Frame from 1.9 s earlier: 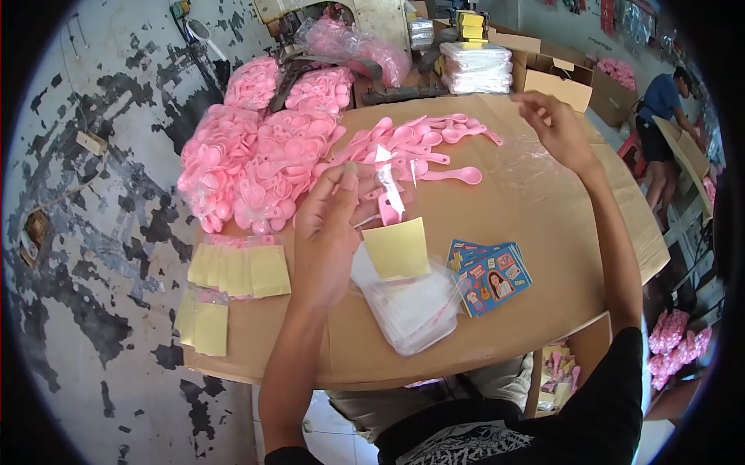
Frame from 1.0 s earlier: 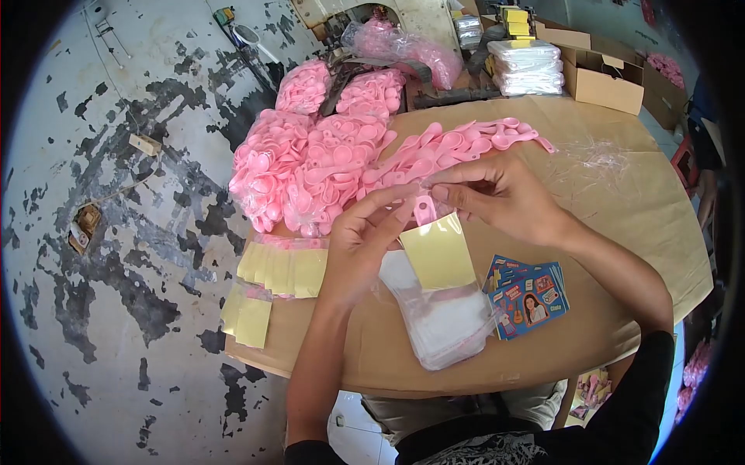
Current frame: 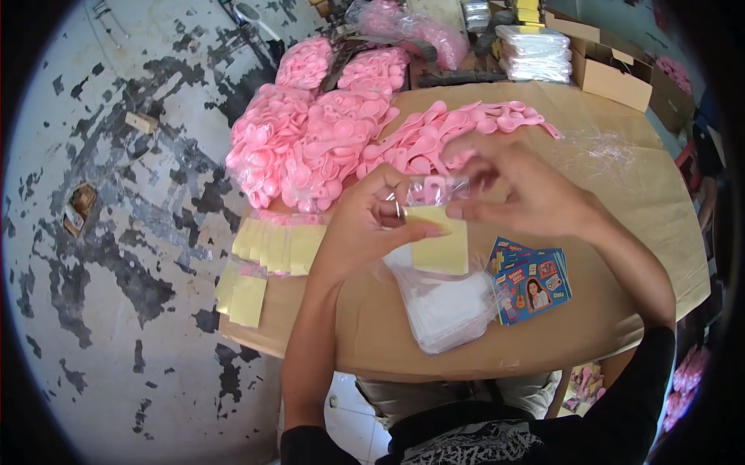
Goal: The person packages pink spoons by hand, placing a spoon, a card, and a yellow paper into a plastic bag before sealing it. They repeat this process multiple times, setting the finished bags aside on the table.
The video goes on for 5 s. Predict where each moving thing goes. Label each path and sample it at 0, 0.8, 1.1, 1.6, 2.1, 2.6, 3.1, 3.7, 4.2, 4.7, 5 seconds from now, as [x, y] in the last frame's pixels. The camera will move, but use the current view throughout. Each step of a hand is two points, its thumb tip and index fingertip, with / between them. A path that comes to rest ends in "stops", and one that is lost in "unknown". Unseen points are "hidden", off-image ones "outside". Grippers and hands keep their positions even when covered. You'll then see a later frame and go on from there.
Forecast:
clear packet with pink spoon and yellow-backed card: [439, 232] [256, 303] stops
clear plastic bag: hidden hidden hidden hidden [461, 256] [477, 166] [506, 253] [413, 171] [386, 186] [433, 196] [453, 196]
blue picture card with yellow back: [534, 287] [534, 287] [534, 287] [534, 287] [534, 287] [534, 287] [534, 287] [524, 251] [477, 181] [473, 193] [460, 196]
left hand: [427, 224]/[403, 198] [252, 284]/[248, 273] [251, 289]/[243, 273] [300, 295]/[292, 269] [424, 317]/[433, 293] [421, 316]/[433, 293] [493, 213]/[510, 205] [450, 182]/[455, 171] [417, 164]/[425, 153] [475, 197]/[479, 187] [430, 167]/[441, 136]
right hand: [468, 195]/[453, 164] [462, 265]/[455, 227] [461, 263]/[450, 224] [464, 249]/[451, 223] [469, 246]/[477, 250] [496, 156]/[495, 169] [524, 214]/[532, 218] [551, 251]/[555, 238] [499, 198]/[493, 192] [498, 201]/[481, 195] [487, 195]/[479, 196]

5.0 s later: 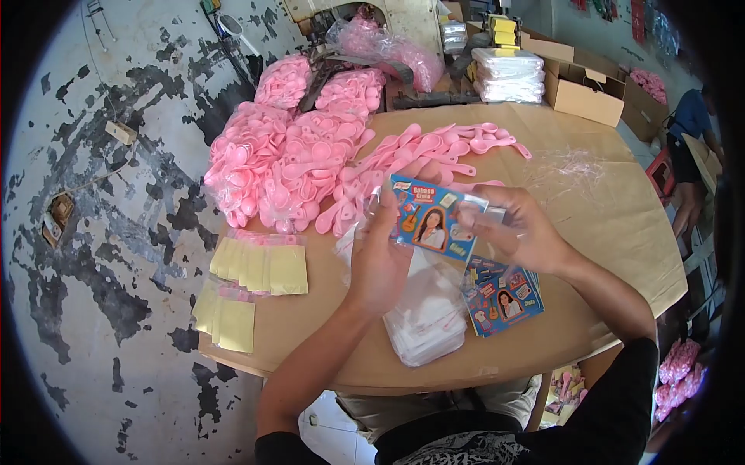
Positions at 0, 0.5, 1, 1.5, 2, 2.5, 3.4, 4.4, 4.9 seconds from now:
clear plastic bag: [431, 219] [362, 197] [372, 197] [388, 207] [426, 200] [447, 204] [451, 248] [470, 248] [517, 238]
blue picture card with yellow back: [436, 219] [338, 197] [352, 197] [370, 206] [405, 204] [421, 227] [455, 276] [460, 281] [488, 273]
pink plastic spoon: [475, 186] [473, 189] [494, 173] [468, 191] [472, 195] [449, 211] [445, 245] [467, 244] [508, 246]
left hand: [410, 193]/[420, 163] [384, 193]/[359, 150] [398, 198]/[377, 157] [418, 213]/[394, 165] [429, 221]/[411, 170] [470, 234]/[459, 180] [412, 195]/[434, 177] [464, 198]/[471, 179] [420, 195]/[427, 167]
right hand: [462, 218]/[454, 217] [463, 177]/[462, 165] [492, 190]/[493, 185] [489, 182]/[467, 203] [492, 182]/[481, 187] [459, 174]/[458, 178] [448, 192]/[435, 175] [479, 182]/[478, 164] [566, 188]/[566, 190]

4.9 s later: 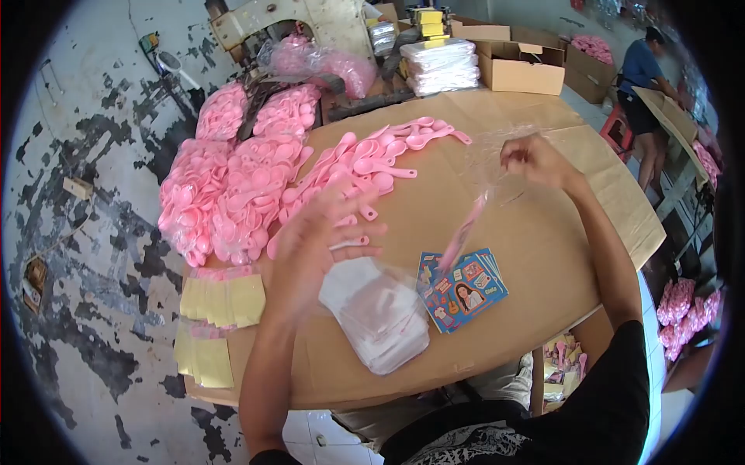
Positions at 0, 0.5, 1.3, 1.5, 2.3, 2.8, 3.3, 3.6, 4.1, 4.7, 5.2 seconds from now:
clear plastic bag: [468, 227] [444, 203] [372, 235] [344, 236] [323, 246] [317, 246] [338, 264] [340, 275] [341, 263] [218, 357] [223, 358]
blue picture card with yellow back: [445, 267] [448, 254] [379, 240] [348, 281] [325, 268] [318, 270] [337, 267] [340, 280] [341, 272] [218, 362] [224, 361]
pink plastic spoon: [461, 236] [446, 216] [364, 244] [340, 249] [327, 222] [324, 227] [336, 219] [339, 228] hidden hidden hidden
left hand: [340, 207]/[349, 177] [455, 217]/[441, 179] [352, 195]/[373, 193] [335, 204]/[367, 218] [288, 209]/[313, 190] [284, 201]/[311, 185] [303, 227]/[320, 210] [302, 242]/[321, 237] [340, 266]/[312, 247] [208, 350]/[204, 329] [232, 365]/[215, 349]
right hand: [510, 166]/[511, 168] [445, 108]/[442, 113] [501, 106]/[484, 96] [379, 205]/[364, 179] [342, 216]/[333, 201] [343, 224]/[330, 214] [370, 213]/[344, 212] [381, 222]/[360, 229] [373, 244]/[341, 197] [408, 196]/[372, 186] [376, 258]/[372, 233]

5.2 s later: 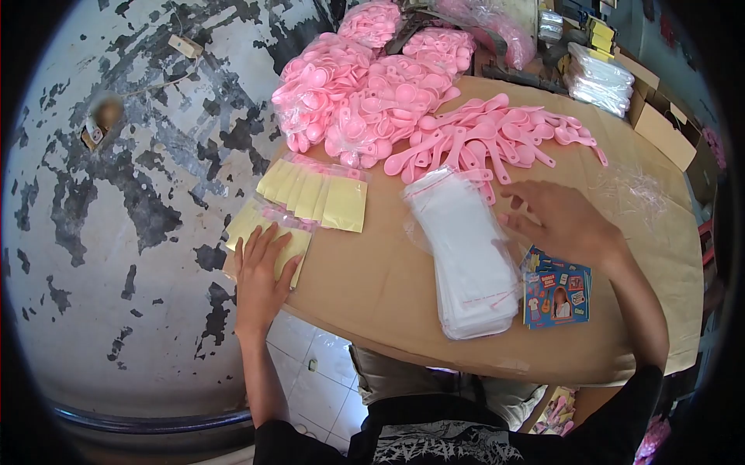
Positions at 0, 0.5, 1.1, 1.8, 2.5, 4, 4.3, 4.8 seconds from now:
clear plastic bag: hidden [499, 240] [511, 190] [483, 176] [436, 153] [508, 221] [490, 180] [463, 154]
blue picture card with yellow back: [555, 298] [555, 298] [555, 298] [555, 294] [552, 200] [494, 217] [460, 173] [429, 149]
pink plastic spoon: hidden hidden hidden hidden hidden [595, 131] [576, 138] [576, 108]
left hand: [294, 262]/[285, 238] [457, 284]/[468, 254] [456, 283]/[471, 256] [506, 175]/[517, 179] [498, 169]/[505, 170] [543, 237]/[546, 202] [505, 196]/[502, 158] [469, 154]/[455, 117]
right hand: [511, 222]/[513, 197] [503, 226]/[513, 232] [539, 170]/[531, 168] [574, 284]/[572, 268] [564, 217]/[559, 217] [543, 223]/[536, 234] [586, 153]/[587, 147] [580, 127]/[578, 123]

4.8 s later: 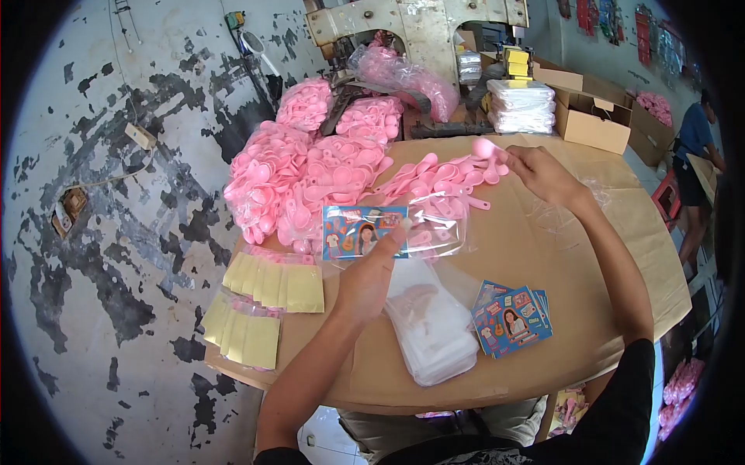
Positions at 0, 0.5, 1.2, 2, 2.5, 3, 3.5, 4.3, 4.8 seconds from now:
clear plastic bag: [393, 230] [377, 232] [401, 248] [515, 216] [523, 250] [533, 277] [530, 280] [474, 256] [452, 253]
blue picture card with yellow back: [364, 231] [354, 233] [379, 246] [509, 258] [520, 281] [524, 302] [510, 307] [474, 275] [448, 267]
pink plastic spoon: [495, 151] [493, 164] [448, 246] [501, 220] [494, 260] [509, 269] [508, 258] [451, 234] [440, 231]
left hand: [397, 230]/[382, 198] [387, 222]/[371, 191] [396, 249]/[402, 203] [521, 276]/[525, 248] [457, 231]/[471, 212] [478, 242]/[479, 223] [472, 241]/[477, 219] [423, 204]/[434, 186] [417, 205]/[425, 201]
right hand: [501, 168]/[500, 163] [491, 181]/[481, 199] [471, 243]/[457, 231] [553, 137]/[542, 127] [512, 197]/[505, 185] [502, 226]/[495, 205] [517, 228]/[517, 212] [601, 138]/[599, 144] [570, 137]/[563, 130]

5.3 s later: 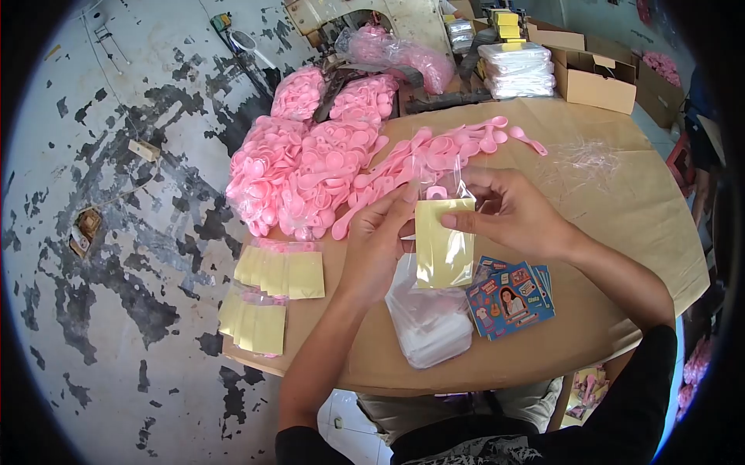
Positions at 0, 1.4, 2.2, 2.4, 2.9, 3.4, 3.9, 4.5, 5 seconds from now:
clear plastic bag: [443, 229] [452, 246] [412, 256] [287, 304] [279, 330] stops
blue picture card with yellow back: [445, 243] [452, 249] [410, 256] [286, 307] [280, 333] stops
clear plastic bag: hidden hidden hidden hidden hidden [446, 269] [450, 250] [370, 265] [306, 274]
blue picture card with yellow back: [508, 301] [508, 301] [508, 301] [508, 301] [508, 301] [508, 301] [508, 301] [507, 292] [449, 230]
left hand: [404, 190]/[425, 183] [411, 214]/[425, 218] [403, 247]/[386, 224] [271, 292]/[282, 263] [292, 340]/[285, 320] [406, 332]/[411, 306] [429, 320]/[431, 296] [370, 260]/[392, 237] [361, 266]/[361, 253]
right hand: [446, 217]/[439, 200] [484, 196]/[465, 203] [474, 216]/[455, 198] [477, 211]/[462, 208] [449, 253]/[453, 241] [444, 269]/[439, 242] [458, 225]/[461, 238] [504, 278]/[505, 262] [464, 238]/[452, 232]

